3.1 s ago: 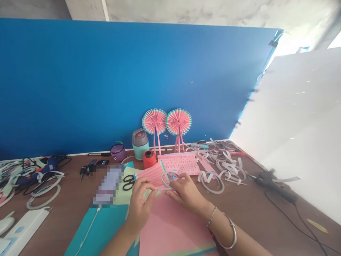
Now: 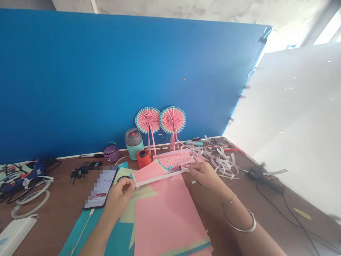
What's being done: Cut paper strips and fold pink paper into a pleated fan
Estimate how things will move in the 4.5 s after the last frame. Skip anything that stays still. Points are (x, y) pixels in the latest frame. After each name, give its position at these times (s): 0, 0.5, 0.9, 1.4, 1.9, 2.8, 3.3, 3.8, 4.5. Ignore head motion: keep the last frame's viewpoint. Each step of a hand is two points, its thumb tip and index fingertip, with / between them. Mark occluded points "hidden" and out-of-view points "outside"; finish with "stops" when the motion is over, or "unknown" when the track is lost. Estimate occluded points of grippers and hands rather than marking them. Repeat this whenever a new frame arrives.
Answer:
white tape roll: (191, 166) (209, 180) stops
white tape strip: (160, 178) (142, 169) (149, 177) (149, 174) (138, 175) (85, 178) (117, 195) (144, 199) (156, 191)
small round red container: (144, 159) (144, 159) (144, 159) (148, 159) (150, 158) stops
left hand: (135, 185)/(134, 189) (125, 178)/(126, 182) (138, 194)/(143, 196) (140, 187)/(141, 194) (125, 188)/(126, 194) (35, 187)/(37, 194) (84, 197)/(77, 204) (106, 189)/(106, 193) (118, 198)/(120, 200)
right hand: (192, 170)/(197, 178) (203, 163)/(201, 167) (180, 180)/(169, 161) (159, 169)/(146, 157) (154, 165)/(145, 154) (150, 151)/(145, 155) (167, 147)/(158, 138) (178, 211)/(163, 192) (187, 179)/(182, 168)

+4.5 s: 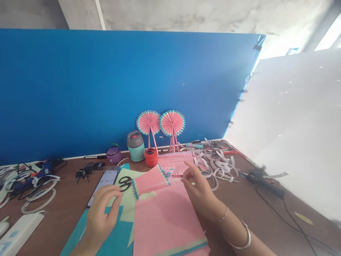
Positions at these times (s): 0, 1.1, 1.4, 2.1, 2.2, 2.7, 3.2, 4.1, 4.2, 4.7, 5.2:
white tape strip: (155, 191) (160, 196) stops
left hand: (119, 195)/(121, 197) (135, 198)/(133, 205) (135, 202)/(134, 208) (134, 202)/(134, 208) (135, 201)/(134, 208) (134, 201)/(134, 208) (134, 202)/(134, 208) (134, 202)/(134, 209) (134, 202)/(134, 209) (134, 203)/(134, 209) (131, 202)/(131, 202)
right hand: (185, 180)/(180, 169) (187, 191)/(184, 183) (188, 191)/(186, 184) (189, 192)/(185, 186) (189, 192)/(185, 186) (188, 191)/(185, 186) (188, 191)/(185, 186) (188, 192)/(185, 185) (188, 192)/(185, 186) (188, 191)/(184, 186) (191, 187)/(192, 185)

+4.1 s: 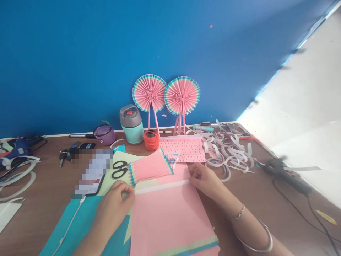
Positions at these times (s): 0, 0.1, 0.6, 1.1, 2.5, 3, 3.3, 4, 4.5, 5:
white tape strip: (162, 186) (162, 186) (162, 186) (162, 186) hidden (160, 177) (159, 175) (164, 171) (170, 174) (171, 173)
flat pink sheet with green and blue border: (169, 217) (169, 217) (169, 217) (169, 217) (168, 225) (163, 202) (162, 202) (167, 197) (174, 203) (173, 201)
left hand: (130, 191)/(131, 198) (131, 192)/(131, 198) (131, 192)/(131, 198) (127, 191)/(127, 191) (154, 201)/(157, 203) (137, 183)/(139, 186) (133, 180)/(134, 184) (137, 181)/(137, 184) (142, 185)/(142, 190) (141, 186)/(141, 189)
right hand: (194, 181)/(191, 174) (195, 181)/(191, 174) (194, 180)/(190, 174) (197, 176)/(198, 173) (164, 197)/(161, 199) (184, 171)/(182, 173) (186, 170)/(184, 173) (200, 159)/(195, 159) (149, 181)/(145, 184) (147, 186)/(143, 189)

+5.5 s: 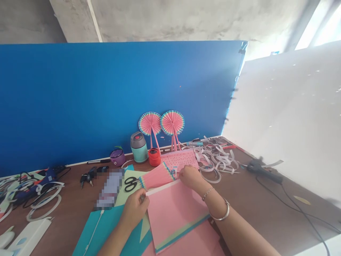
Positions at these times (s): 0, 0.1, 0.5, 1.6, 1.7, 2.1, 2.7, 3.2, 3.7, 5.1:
white tape strip: (163, 187) (163, 187) (167, 187) (165, 187) (164, 187) (163, 189) (161, 189) (159, 193) (162, 201) (164, 195)
flat pink sheet with green and blue border: (174, 213) (174, 213) (176, 214) (176, 211) (175, 211) (176, 217) (175, 217) (173, 220) (179, 228) (173, 215)
pleated pink paper with blue edges: (156, 176) (156, 176) (157, 171) (157, 174) (157, 174) (157, 177) (156, 171) (152, 170) (161, 170) (161, 170)
pale green paper piece: (128, 191) (128, 191) (128, 191) (128, 191) (128, 191) (128, 191) (128, 191) (145, 187) (147, 193) hidden
left hand: (147, 198)/(143, 202) (147, 197)/(144, 202) (148, 198)/(144, 203) (149, 194)/(149, 199) (148, 192)/(150, 195) (146, 203)/(151, 210) (152, 204)/(157, 195) (145, 205)/(145, 187) (146, 207)/(147, 186) unknown
right hand: (183, 173)/(181, 177) (185, 173)/(181, 174) (189, 172)/(178, 159) (185, 167)/(179, 168) (181, 171)/(175, 173) (179, 182)/(171, 187) (176, 181)/(170, 173) (176, 186)/(165, 179) (175, 199)/(172, 197) (175, 179)/(172, 181)

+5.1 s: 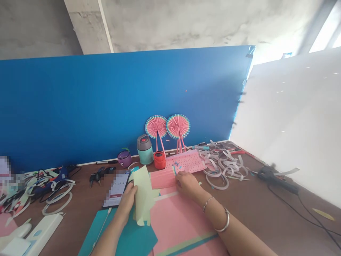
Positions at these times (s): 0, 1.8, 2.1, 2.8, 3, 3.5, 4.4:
pale green paper piece: hidden hidden hidden (152, 185) (155, 185) (161, 186) (147, 167)
black-handled scissors: hidden (170, 187) (167, 188) (175, 173) (174, 173) (175, 175) (179, 171)
right hand: (180, 183)/(177, 185) (170, 188)/(165, 183) (168, 190)/(161, 180) (174, 176)/(172, 169) (172, 175)/(170, 172) (170, 181)/(171, 173) (174, 174)/(176, 169)

